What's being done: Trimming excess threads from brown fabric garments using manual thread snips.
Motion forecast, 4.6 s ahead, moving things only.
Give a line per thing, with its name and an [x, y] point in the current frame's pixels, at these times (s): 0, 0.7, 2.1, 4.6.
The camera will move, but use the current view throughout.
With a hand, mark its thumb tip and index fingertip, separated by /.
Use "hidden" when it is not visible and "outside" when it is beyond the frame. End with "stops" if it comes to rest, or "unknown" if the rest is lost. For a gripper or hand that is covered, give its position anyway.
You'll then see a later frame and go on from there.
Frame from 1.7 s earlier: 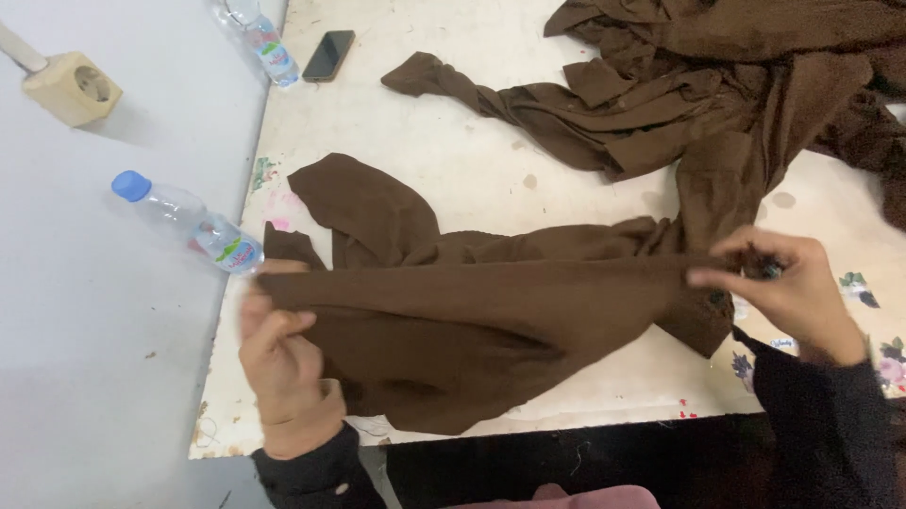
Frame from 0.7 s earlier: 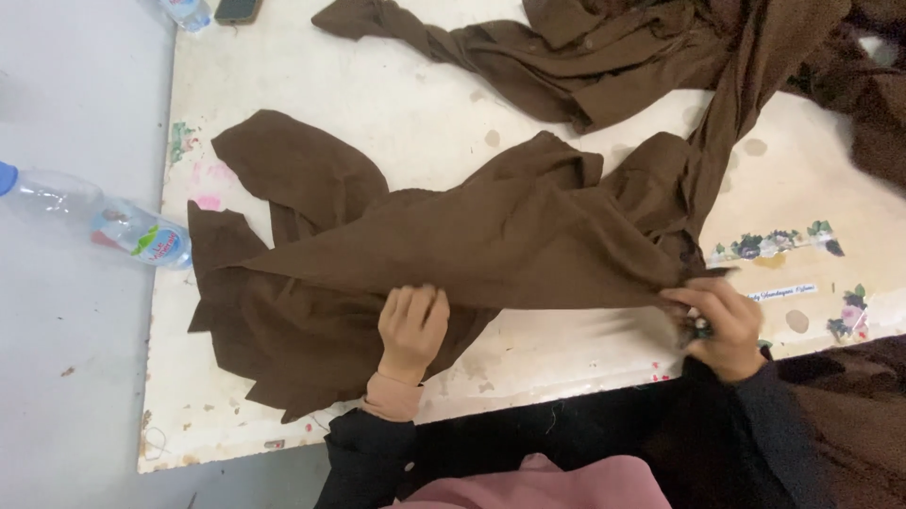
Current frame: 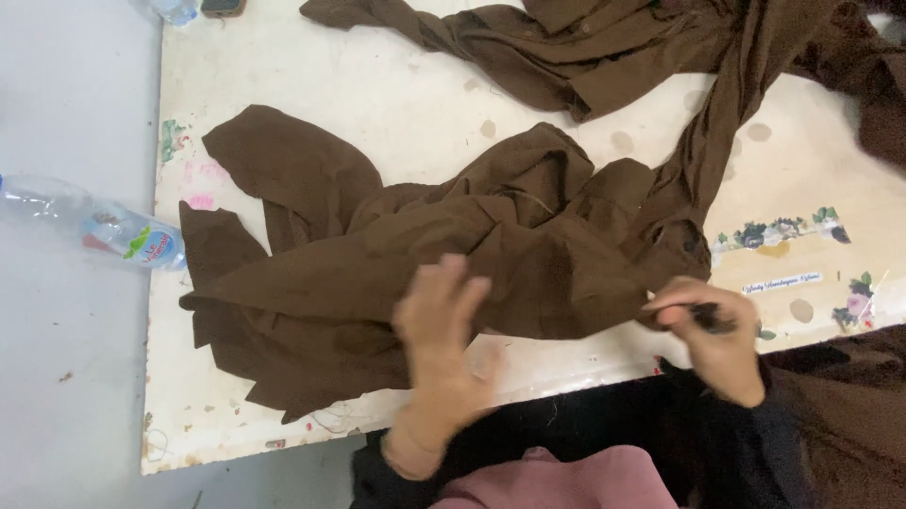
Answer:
black and teal thread snips: [706, 317] [674, 341] [796, 306] hidden
left hand: [497, 346]/[484, 280] [563, 341]/[568, 353] [510, 377]/[507, 408] [312, 357]/[332, 377]
right hand: [656, 311]/[649, 310] [625, 342]/[613, 277] [741, 276]/[751, 282] unknown

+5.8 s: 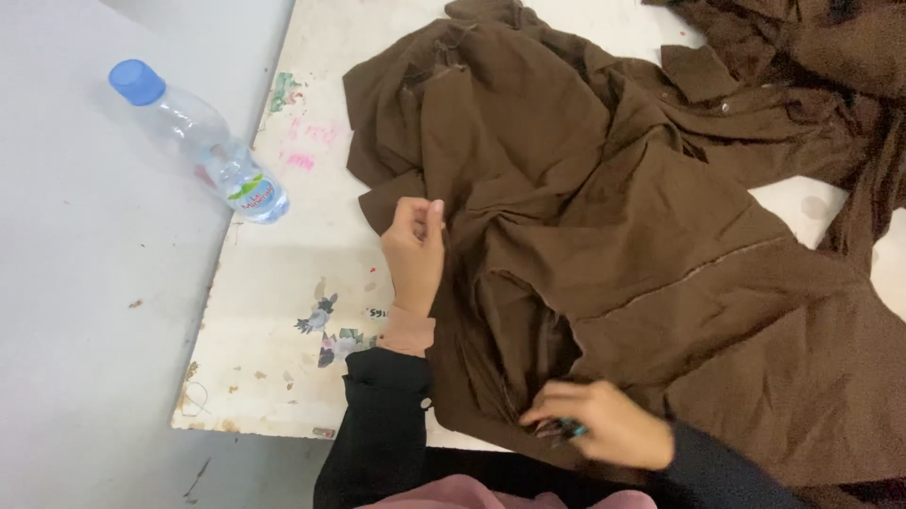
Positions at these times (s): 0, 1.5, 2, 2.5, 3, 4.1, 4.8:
brown button-up shirt: [616, 254] [667, 260] [668, 252] [664, 257] [651, 268] [617, 294] [605, 290]
black and teal thread snips: [562, 427] [639, 338] [615, 314] [632, 318] [649, 322] [661, 431] [756, 274]
left hand: [438, 205]/[437, 220] [580, 294]/[577, 326] [617, 310]/[602, 339] [614, 312]/[601, 339] [407, 286]/[357, 277] [476, 306]/[457, 305] [472, 294]/[437, 280]
right hand: [579, 431]/[529, 419] [637, 304]/[604, 320] [618, 303]/[619, 326] [625, 301]/[622, 316] [623, 326]/[602, 314] [659, 428]/[615, 407] [741, 258]/[749, 262]

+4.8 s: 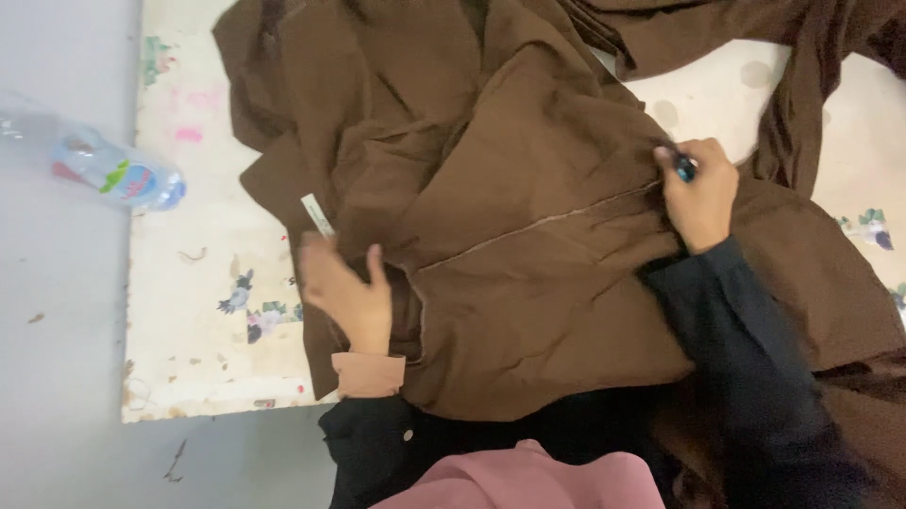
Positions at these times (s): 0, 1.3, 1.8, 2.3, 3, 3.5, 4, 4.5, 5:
brown button-up shirt: [531, 212] [557, 278] [740, 25] [630, 204] [613, 191] [573, 236] [570, 234] [569, 236] [552, 227]
black and teal thread snips: [681, 164] hidden hidden hidden [471, 167] [493, 341] [480, 343] [525, 236] [526, 220]
left hand: [368, 244]/[327, 237] [281, 309]/[280, 299] outside [343, 270]/[321, 233] [411, 136]/[407, 139] [326, 128]/[326, 161] [382, 199]/[384, 189] [461, 237]/[450, 232] [420, 219]/[425, 236]

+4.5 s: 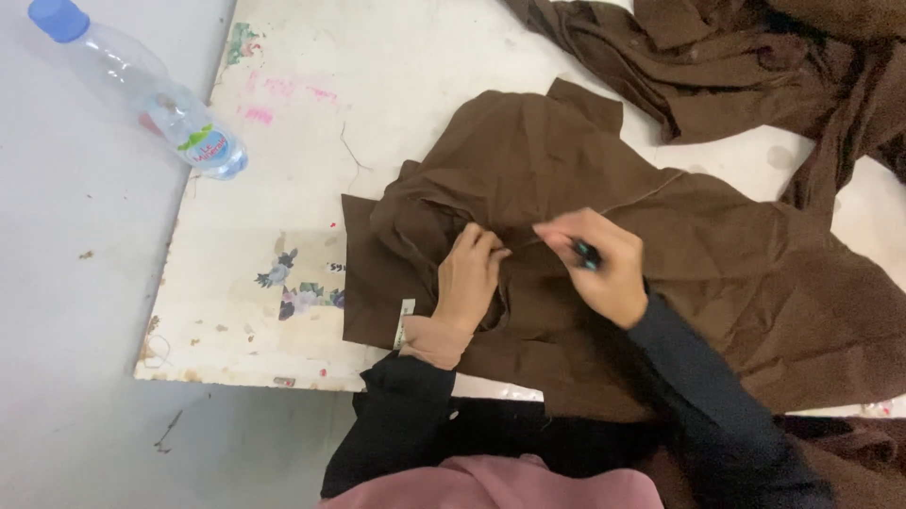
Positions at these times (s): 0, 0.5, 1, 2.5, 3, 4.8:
brown button-up shirt: [616, 262] [600, 254] [592, 245] [610, 260] [606, 279] [586, 305]
black and teal thread snips: [582, 252] [578, 240] [532, 265] [540, 251] [637, 299] hidden
left hand: [507, 250]/[497, 243] [475, 225]/[476, 242] [505, 249]/[492, 264] [357, 275]/[304, 269] [351, 280]/[359, 290] [325, 346]/[314, 322]
right hand: [543, 240]/[539, 239] [555, 233]/[529, 240] [532, 248]/[512, 262] [499, 263]/[522, 210] [613, 266]/[609, 271] [836, 348]/[815, 305]

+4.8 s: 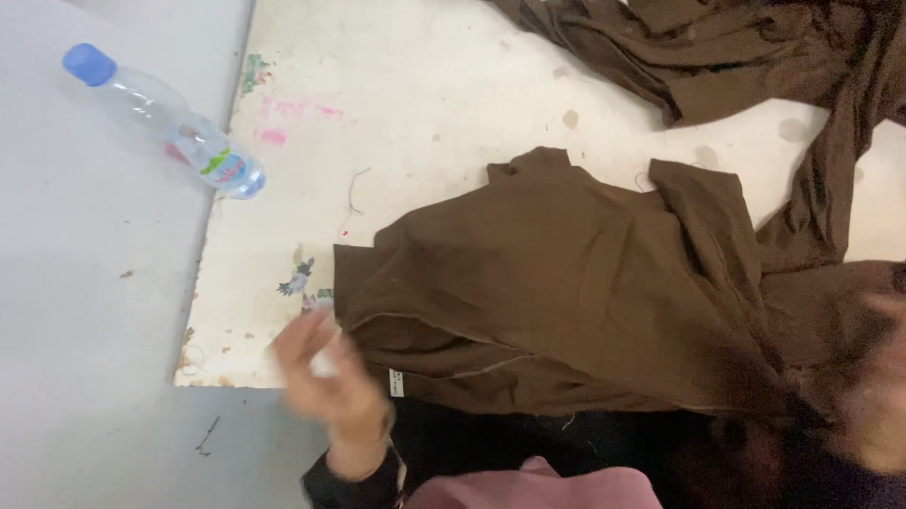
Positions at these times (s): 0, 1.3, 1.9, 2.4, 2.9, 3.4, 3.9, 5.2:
brown button-up shirt: [595, 290] [560, 284] [603, 317] [638, 314] [621, 315] [624, 238] [643, 219] [569, 242]
black and teal thread snips: hidden [525, 190] [645, 173] [688, 169] [686, 197] outside outside outside
left hand: [338, 338]/[327, 317] [443, 204]/[431, 208] [502, 243]/[485, 227] [540, 206]/[538, 229] [428, 243]/[438, 223] [322, 23]/outside [223, 203]/[229, 203] [438, 273]/[419, 236]
right hand: [853, 311]/[830, 270] [498, 189]/[497, 178] [615, 168]/[613, 170] [651, 164]/[653, 165] [647, 211]/[656, 192] outside outside [868, 342]/[854, 319]

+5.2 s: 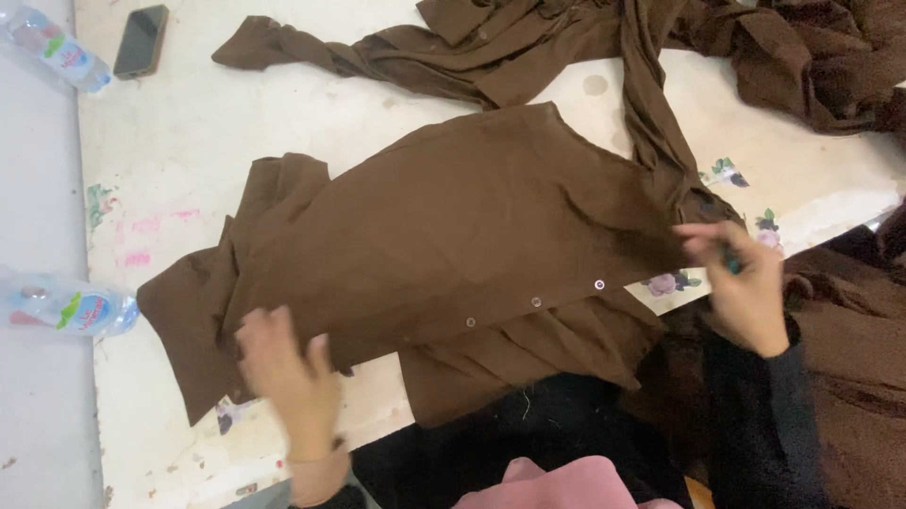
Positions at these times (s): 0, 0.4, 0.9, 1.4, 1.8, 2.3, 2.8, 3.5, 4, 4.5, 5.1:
brown button-up shirt: [446, 254] [398, 276] [345, 295] [276, 304] [289, 299] [273, 309] [277, 297] [348, 267] [350, 283] [321, 278] [334, 280]
black and teal thread snips: [729, 257] [638, 292] [697, 223] [492, 190] [488, 210] [515, 194] [479, 208] [589, 81] [613, 49] [454, 168] [470, 175]
left hand: [322, 336]/[290, 309] [568, 319]/[543, 313] [481, 235]/[487, 245] [404, 198]/[417, 224] [421, 207]/[430, 237] [381, 191]/[374, 241] [367, 179]/[366, 226] [538, 247]/[563, 300] [373, 203]/[378, 182] [378, 197]/[415, 197] [399, 206]/[429, 201]
right hand: [695, 250]/[675, 236] [580, 292]/[577, 298] [641, 231]/[615, 213] [461, 208]/[454, 156] [469, 223]/[460, 191] [449, 207]/[442, 178] [463, 220]/[444, 226] [523, 70]/[566, 98] [551, 43]/outside [439, 191]/[451, 141] [456, 210]/[461, 176]

